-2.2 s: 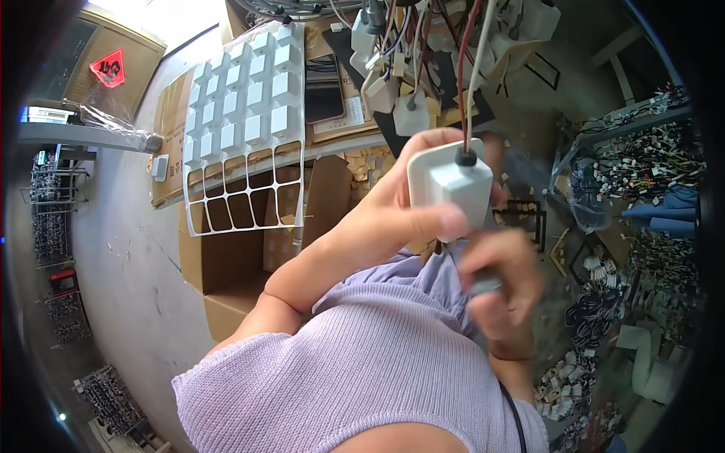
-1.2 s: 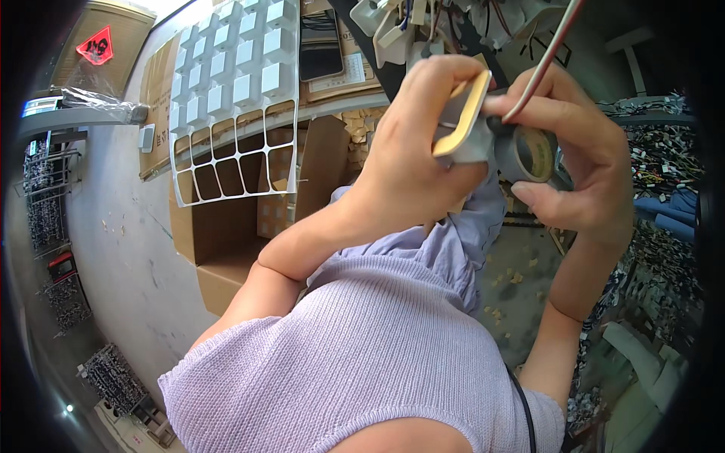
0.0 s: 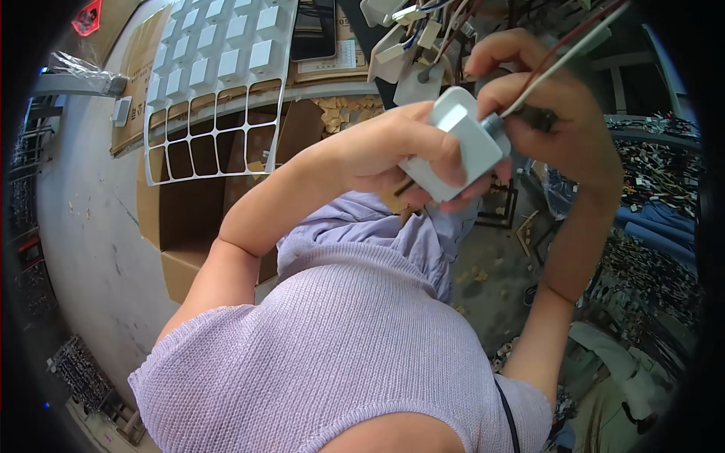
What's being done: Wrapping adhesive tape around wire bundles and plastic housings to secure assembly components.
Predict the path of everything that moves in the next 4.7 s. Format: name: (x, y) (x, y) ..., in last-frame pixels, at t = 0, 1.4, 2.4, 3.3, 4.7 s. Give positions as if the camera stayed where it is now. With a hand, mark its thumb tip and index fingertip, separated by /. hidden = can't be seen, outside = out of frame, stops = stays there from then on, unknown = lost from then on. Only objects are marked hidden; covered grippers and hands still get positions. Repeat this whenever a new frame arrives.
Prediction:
gray tape roll: (532, 116) (473, 82) (472, 79) (499, 81) (506, 260)
white wired plastic housing: (455, 144) (446, 106) (449, 122) (447, 146) (422, 299)
left hand: (463, 179)/(500, 175) (469, 133)/(475, 95) (470, 161)/(478, 99) (475, 166)/(485, 122) (381, 312)/(384, 295)
right hand: (508, 124)/(489, 111) (543, 128)/(496, 82) (516, 147)/(501, 96) (468, 83)/(497, 54) (487, 338)/(474, 307)

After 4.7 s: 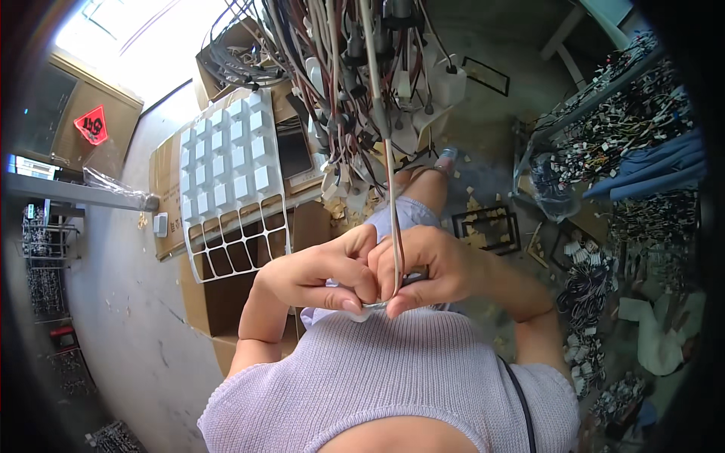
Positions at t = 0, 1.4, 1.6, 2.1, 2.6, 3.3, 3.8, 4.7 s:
gray tape roll: (415, 275) (501, 163) (503, 176) (481, 186) (464, 176) (478, 166) (440, 190) (460, 181)
white wired plastic housing: hidden (459, 179) (461, 181) (454, 160) (456, 236) (440, 199) (429, 158) (428, 242)
left hand: (342, 316)/(354, 313) (462, 204)/(471, 141) (464, 208)/(473, 148) (467, 183)/(463, 132) (432, 236)/(506, 255) (443, 230)/(468, 211) (438, 177)/(423, 132) (400, 251)/(463, 286)
right hand: (412, 322)/(408, 309) (497, 192)/(511, 142) (492, 207)/(498, 159) (477, 217)/(490, 133) (503, 223)/(453, 140) (483, 185)/(463, 175) (455, 203)/(453, 170) (477, 213)/(460, 190)

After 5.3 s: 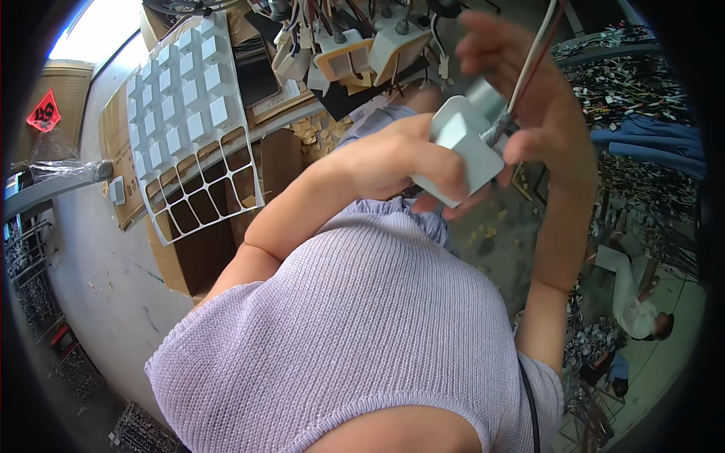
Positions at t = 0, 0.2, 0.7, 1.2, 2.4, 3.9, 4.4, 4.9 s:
gray tape roll: (485, 102) (511, 114) (476, 83) (434, 53) hidden (524, 138) (503, 140) (442, 118)
white wired plastic housing: (458, 151) (454, 152) (461, 156) (422, 128) (406, 180) hidden hidden hidden
white wired plastic housing: hidden hidden hidden hidden hidden (451, 123) (458, 132) (446, 87)
left hand: (464, 189)/(498, 177) (450, 187)/(498, 188) (477, 147)/(480, 110) (455, 98)/(460, 88) (408, 182)/(406, 166) (461, 152)/(473, 94) (464, 165)/(482, 102) (469, 147)/(474, 95)
right hand: (516, 148)/(487, 26) (518, 169)/(491, 113) (462, 97)/(479, 51) (495, 133)/(481, 84) (439, 175)/(457, 151) (525, 122)/(521, 112) (485, 162)/(495, 111) (486, 181)/(497, 77)

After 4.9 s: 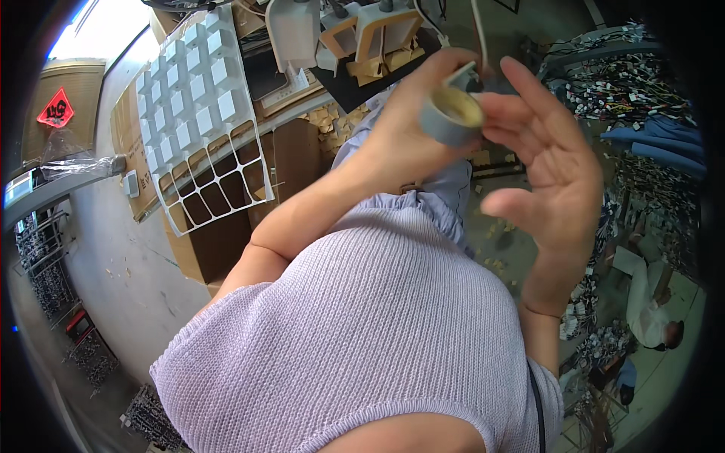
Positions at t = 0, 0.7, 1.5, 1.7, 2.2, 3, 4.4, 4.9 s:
gray tape roll: (452, 116) (465, 115) (498, 141) (441, 99) (460, 126) (451, 94) (431, 97) hidden
white wired plastic housing: (461, 79) (456, 212) (463, 113) (460, 131) (444, 210) (444, 148) (424, 152) (412, 156)
left hand: (484, 146)/(492, 89) (425, 201)/(498, 273) (470, 134)/(471, 81) (461, 134)/(466, 97) (418, 179)/(487, 277) (449, 167)/(477, 160) (448, 131)/(452, 125) (424, 158)/(428, 144)
right hand: (497, 191)/(516, 71) (500, 161)/(483, 137) (482, 157)/(493, 123) (512, 150)/(482, 101) (490, 183)/(445, 123) (523, 113)/(489, 67) (467, 136)/(460, 109) (442, 141)/(456, 131)

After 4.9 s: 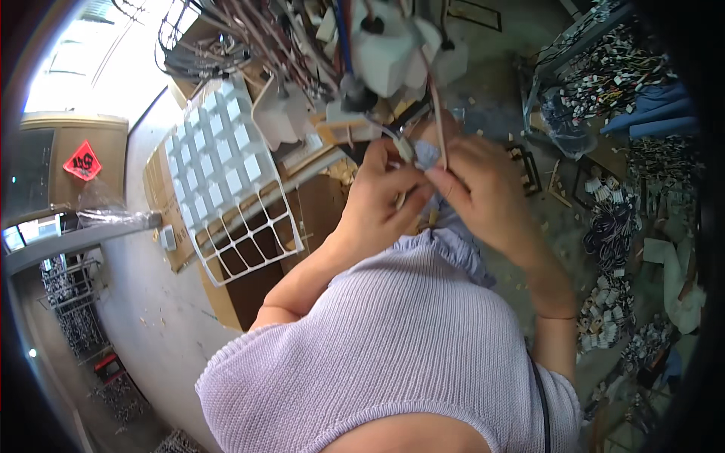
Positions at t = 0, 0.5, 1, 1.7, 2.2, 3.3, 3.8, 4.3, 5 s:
gray tape roll: hidden hidden hidden (504, 151) (509, 177) (442, 149) (493, 131) (412, 134) (442, 201)
white wired plastic housing: (413, 195) (334, 217) hidden hidden hidden hidden hidden hidden hidden
white wired plastic housing: hidden hidden (458, 120) (447, 153) (469, 166) (452, 233) (449, 165) (449, 200) (446, 265)
left hand: (425, 195)/(426, 181) (308, 230)/(324, 234) (341, 167)/(276, 121) (462, 181)/(468, 116) (482, 194)/(490, 128) (427, 217)/(495, 277) (458, 189)/(483, 173) (450, 167)/(454, 133) (420, 260)/(475, 325)
right hand: (436, 177)/(446, 165) (544, 229)/(521, 226) (482, 93)/(479, 98) (497, 178)/(506, 115) (511, 207)/(499, 142) (480, 180)/(456, 164) (495, 151)/(475, 131) (507, 117)/(468, 123) (548, 245)/(433, 166)

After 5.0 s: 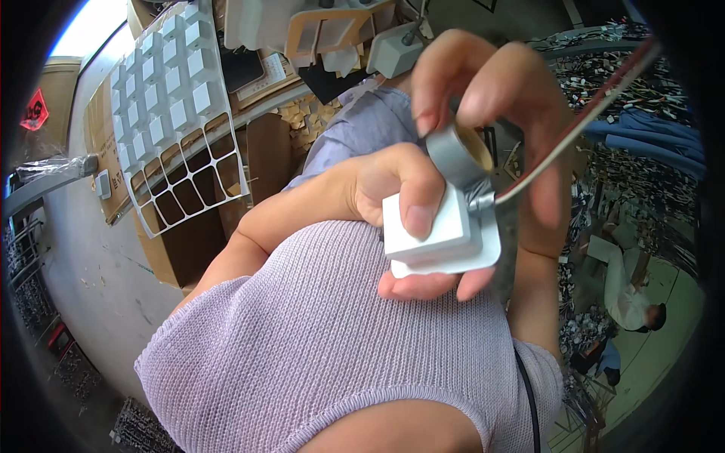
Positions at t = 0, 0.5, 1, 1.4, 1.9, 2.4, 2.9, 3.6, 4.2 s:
gray tape roll: (460, 154) (461, 96) (460, 63) (509, 119) (481, 66) (475, 76) hidden hidden hidden
white wired plastic housing: (442, 230) (445, 167) (449, 112) (428, 123) (440, 116) (438, 132) (367, 153) (210, 46) hidden
left hand: (416, 221)/(464, 301) (433, 163)/(492, 214) (467, 141)/(480, 124) (445, 153)/(473, 143) (452, 148)/(452, 104) (446, 160)/(453, 119) (349, 189)/(397, 145) (187, 57)/(176, 32) (499, 148)/(494, 78)
right hand: (565, 228)/(461, 111) (523, 160)/(496, 123) (545, 134)/(500, 67) (510, 146)/(495, 98) (455, 77)/(477, 46) (429, 74)/(456, 32) (422, 171)/(444, 162) outside (522, 133)/(499, 111)

